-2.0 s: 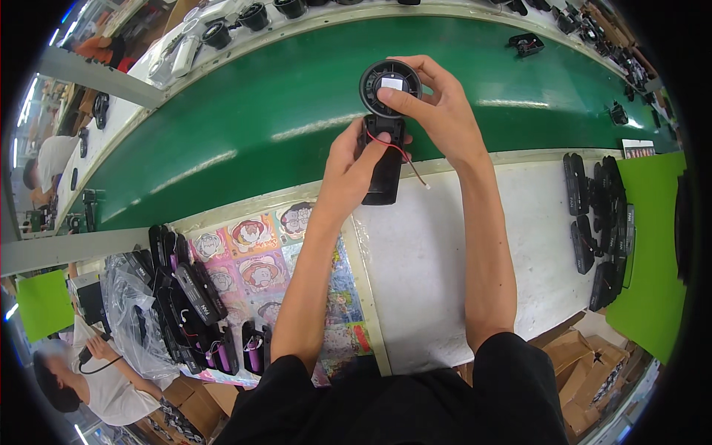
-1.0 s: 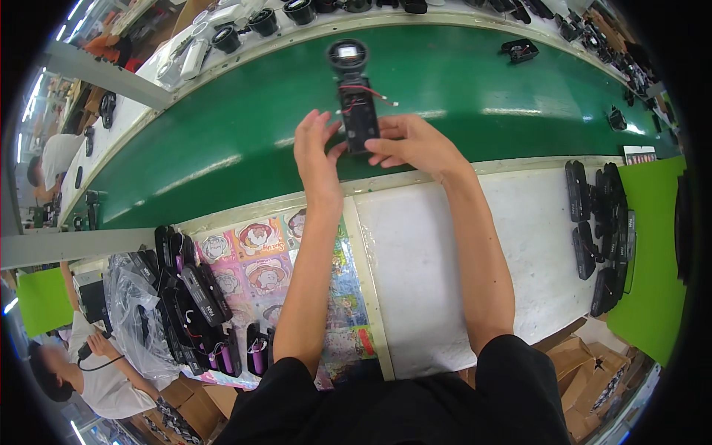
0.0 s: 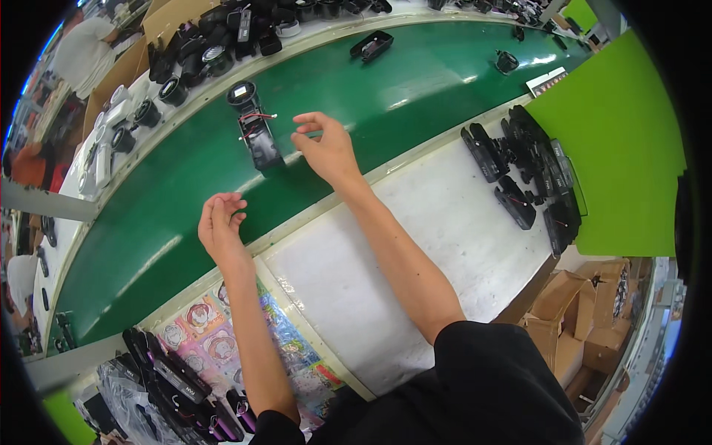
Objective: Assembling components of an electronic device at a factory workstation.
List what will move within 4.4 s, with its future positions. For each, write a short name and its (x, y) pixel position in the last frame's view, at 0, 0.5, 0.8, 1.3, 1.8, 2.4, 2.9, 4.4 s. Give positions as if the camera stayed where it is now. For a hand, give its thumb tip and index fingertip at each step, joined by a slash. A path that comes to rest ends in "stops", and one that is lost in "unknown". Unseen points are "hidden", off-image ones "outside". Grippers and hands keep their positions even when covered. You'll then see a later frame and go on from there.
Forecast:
round black fan head with wires: (506, 62) (506, 62) (506, 62) (506, 62) hidden hidden hidden (317, 127)
small black plastic hinge cover: hidden hidden hidden hidden (135, 408) hidden hidden (360, 78)
left hand: (217, 196)/(230, 193) (251, 168)/(253, 170) (264, 162)/(272, 164) (268, 154)/(282, 148) (267, 148)/(283, 141) (242, 161)/(257, 141) (310, 167)/(310, 160) (316, 184)/(297, 149)
right hand: (296, 137)/(300, 122) (207, 231)/(198, 218) (187, 427)/(174, 428) (140, 390)/(140, 393) (134, 402)/(130, 399) (141, 309)/(135, 301) (328, 186)/(314, 171) (334, 143)/(348, 88)

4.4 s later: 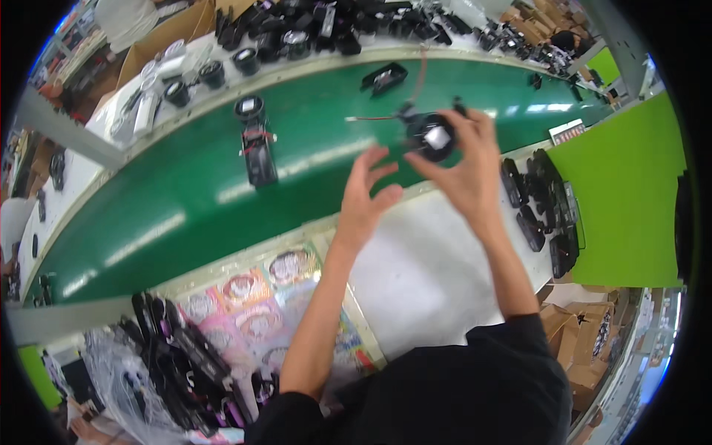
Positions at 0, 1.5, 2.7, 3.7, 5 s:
round black fan head with wires: (432, 136) (358, 184) (447, 115) (385, 160) (341, 129)
black fan handle shell: (384, 78) (384, 78) (388, 204) (376, 213) (347, 174)
small black plastic hinge cover: (458, 107) (319, 142) (379, 132) (360, 169) (322, 142)
left hand: (400, 182)/(381, 148) (310, 153)/(331, 146) (334, 164)/(366, 163) (369, 170)/(371, 170) (308, 161)/(308, 156)
right hand: (423, 152)/(446, 111) (341, 157)/(340, 125) (410, 91)/(389, 91) (351, 141)/(351, 122) (348, 176)/(345, 173)

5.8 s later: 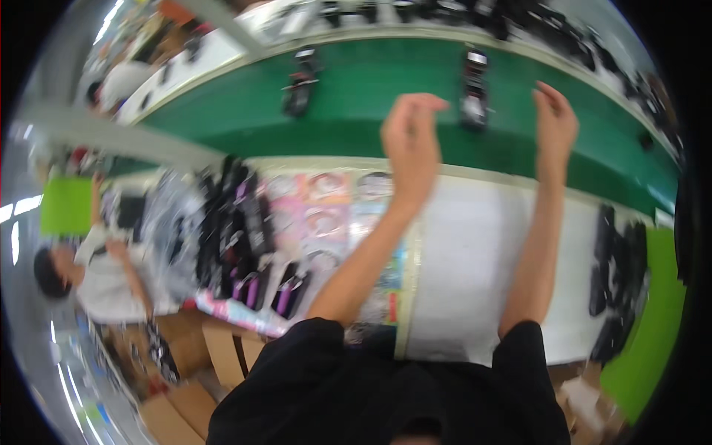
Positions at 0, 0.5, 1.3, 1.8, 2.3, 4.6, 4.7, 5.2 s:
small black plastic hinge cover: hidden hidden hidden (179, 224) hidden (478, 121) (469, 126) (477, 125)
left hand: (421, 107)/(435, 108) (186, 224)/(187, 225) (181, 215)/(180, 213) (169, 218)/(174, 213) (423, 91)/(435, 99) (482, 130)/(484, 118) (471, 132)/(473, 118) (477, 145)/(475, 119)
right hand: (535, 90)/(536, 83) (540, 79)/(538, 71) (546, 79)/(544, 72) (541, 78)/(538, 69) (431, 97)/(424, 79) (490, 113)/(487, 110) (478, 116)/(481, 114) (484, 117)/(484, 120)

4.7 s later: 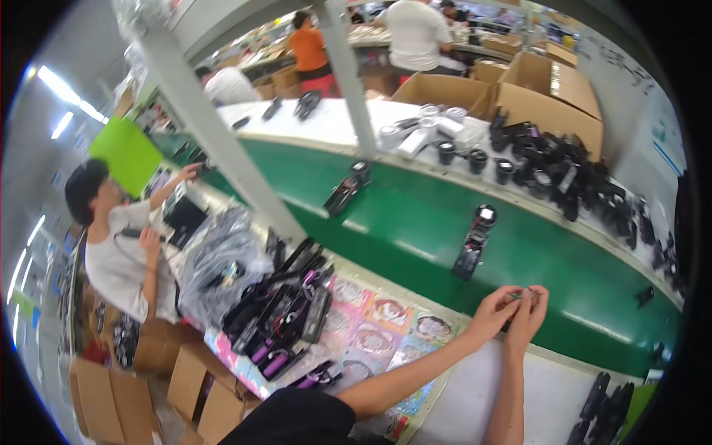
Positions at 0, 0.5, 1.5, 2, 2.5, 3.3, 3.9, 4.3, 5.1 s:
left hand: (518, 302)/(524, 290) (519, 314)/(525, 292) (510, 302)/(513, 283) (507, 295)/(511, 286) (506, 291)/(512, 289) (502, 287)/(508, 289) stops
right hand: (529, 290)/(531, 289) (533, 292)/(532, 294) (521, 290)/(522, 284) (522, 289)/(521, 285) (517, 287)/(519, 284) stops

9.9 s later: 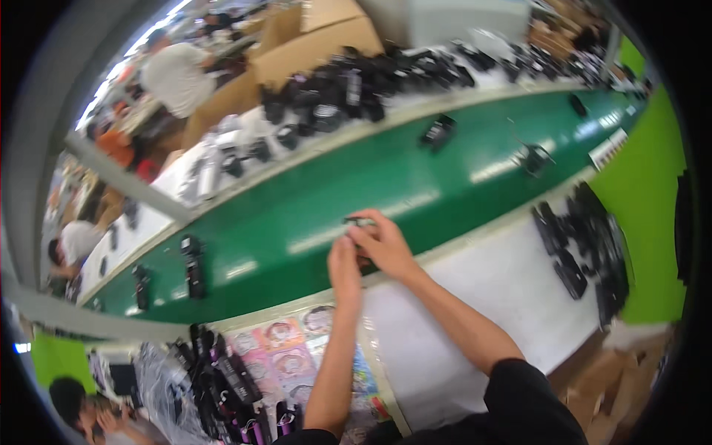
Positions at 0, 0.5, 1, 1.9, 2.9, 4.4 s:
small black plastic hinge cover: (357, 222) (356, 211) (355, 217) hidden (372, 236) (364, 225)
round black fan head with wires: (534, 159) (534, 159) (525, 166) (443, 188) (328, 242) (364, 260)
left hand: (344, 239)/(358, 236) (333, 229)/(330, 221) (531, 158)/(501, 156) (403, 163)/(425, 167) (312, 229)/(318, 220) (357, 236)/(364, 228)
right hand: (353, 230)/(351, 221) (352, 218)/(357, 204) (352, 217)/(347, 205) (407, 187)/(401, 183) (348, 243)/(347, 227) (366, 231)/(359, 216)

